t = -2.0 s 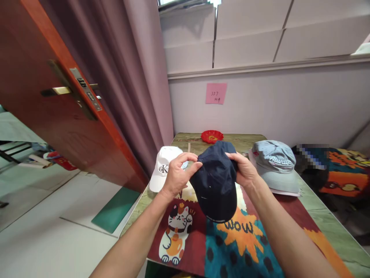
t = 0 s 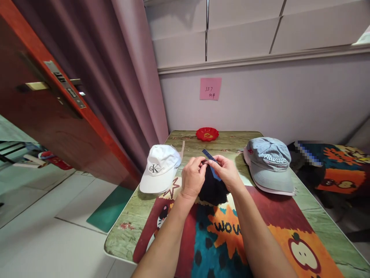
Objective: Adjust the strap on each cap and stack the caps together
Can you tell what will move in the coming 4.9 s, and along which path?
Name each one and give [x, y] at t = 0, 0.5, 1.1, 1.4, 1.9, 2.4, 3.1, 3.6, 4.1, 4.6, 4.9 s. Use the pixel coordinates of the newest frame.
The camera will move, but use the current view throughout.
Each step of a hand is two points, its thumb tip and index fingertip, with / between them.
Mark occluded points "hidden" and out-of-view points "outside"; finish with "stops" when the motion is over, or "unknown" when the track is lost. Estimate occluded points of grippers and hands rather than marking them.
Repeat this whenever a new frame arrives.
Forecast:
navy baseball cap: [213, 188] [208, 189] [209, 184] [208, 187] [208, 188] [209, 188] [208, 186] [207, 187] [207, 187] [206, 186] [205, 184]
left hand: [205, 165]/[207, 162] [204, 166]/[197, 165] [197, 161]/[193, 161] [200, 162]/[197, 163] [202, 163]/[199, 163] [206, 164]/[203, 166] [204, 165]/[199, 166] [202, 166]/[198, 165] [204, 168]/[201, 170] [205, 168]/[200, 170] [203, 163]/[197, 164]
right hand: [208, 160]/[210, 163] [201, 164]/[204, 166] [215, 161]/[213, 168] [209, 162]/[211, 170] [207, 165]/[209, 172] [207, 166]/[209, 171] [210, 162]/[209, 166] [208, 171]/[211, 175] [208, 172]/[211, 176] [212, 164]/[212, 163] [210, 167]/[210, 165]

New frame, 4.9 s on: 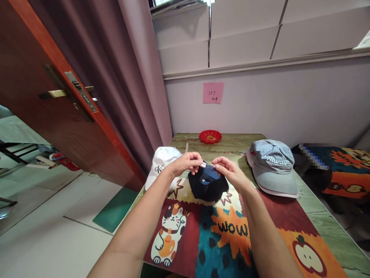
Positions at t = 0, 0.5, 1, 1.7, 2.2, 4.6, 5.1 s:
navy baseball cap: [208, 184] [212, 181] [212, 183] [212, 183] [213, 181] hidden [187, 159]
left hand: [206, 164]/[201, 165] [207, 166]/[202, 167] [210, 168]/[208, 166] [208, 169]/[206, 170] [209, 169]/[206, 171] unknown
right hand: [213, 168]/[213, 166] [219, 172]/[219, 173] [216, 169]/[220, 174] [216, 167]/[220, 175] [219, 169]/[222, 175] [220, 162]/[215, 181] [219, 161]/[212, 161]

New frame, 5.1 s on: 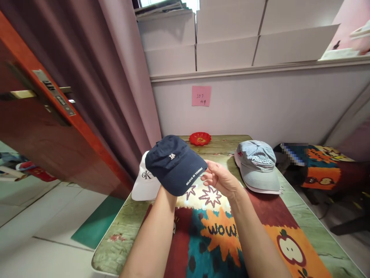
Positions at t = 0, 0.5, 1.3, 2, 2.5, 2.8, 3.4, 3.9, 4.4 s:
navy baseball cap: [175, 163] [194, 158] [261, 138] [260, 152] [259, 157] [260, 157] [260, 161] [256, 156] [257, 160]
right hand: [207, 164]/[200, 164] [209, 159]/[210, 157] [278, 150]/[275, 146] [275, 169]/[273, 165] [271, 176]/[271, 175] [271, 179]/[270, 183] [275, 177]/[285, 181] [246, 177]/[274, 169] [214, 166]/[220, 159]

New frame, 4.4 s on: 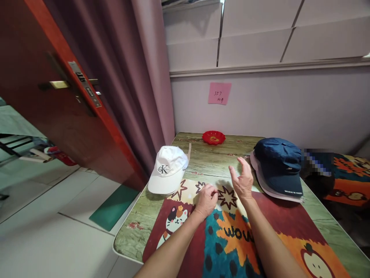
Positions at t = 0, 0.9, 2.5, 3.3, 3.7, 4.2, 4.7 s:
white CK baseball cap: [167, 169] [169, 170] [227, 181] [229, 186] [231, 185] [233, 160] [229, 174]
left hand: [215, 193]/[218, 197] [167, 152]/[165, 149] unknown
right hand: [233, 167]/[238, 160] [223, 172]/[222, 175] [248, 159]/[228, 154] [256, 159]/[232, 155] [251, 158]/[229, 155] [250, 159]/[249, 154] [246, 167]/[238, 165]

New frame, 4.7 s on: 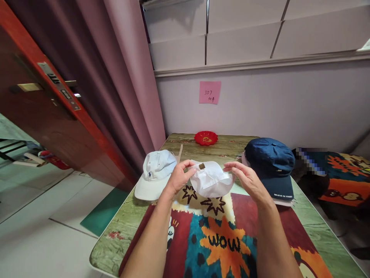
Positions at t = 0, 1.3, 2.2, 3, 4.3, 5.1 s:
white CK baseball cap: [212, 180] [208, 183] [209, 186] stops
left hand: [198, 169]/[197, 171] [198, 174]/[199, 168] [205, 175]/[208, 168] [202, 177]/[207, 175] [206, 177]/[205, 170] [201, 177]/[206, 173]
right hand: [230, 172]/[223, 170] [219, 167]/[218, 173] [212, 169]/[212, 173] [209, 170]/[207, 175] [212, 173]/[212, 181] [213, 174]/[213, 172]

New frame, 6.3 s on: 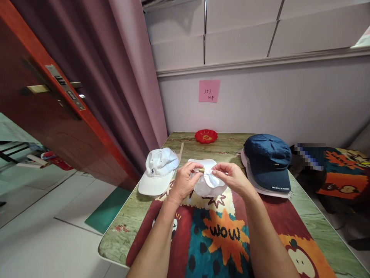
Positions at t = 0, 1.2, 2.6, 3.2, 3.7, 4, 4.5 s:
left hand: [200, 173]/[204, 169] [199, 174]/[203, 171] [202, 177]/[202, 176] [204, 175]/[203, 175] [202, 172]/[200, 173] [202, 173]/[201, 174] [196, 175]/[196, 174]
right hand: [212, 172]/[212, 175] [214, 174]/[213, 178] [213, 178]/[213, 181] [211, 173]/[213, 180] [216, 169]/[215, 175] [211, 173]/[215, 180] [219, 185]/[220, 180]

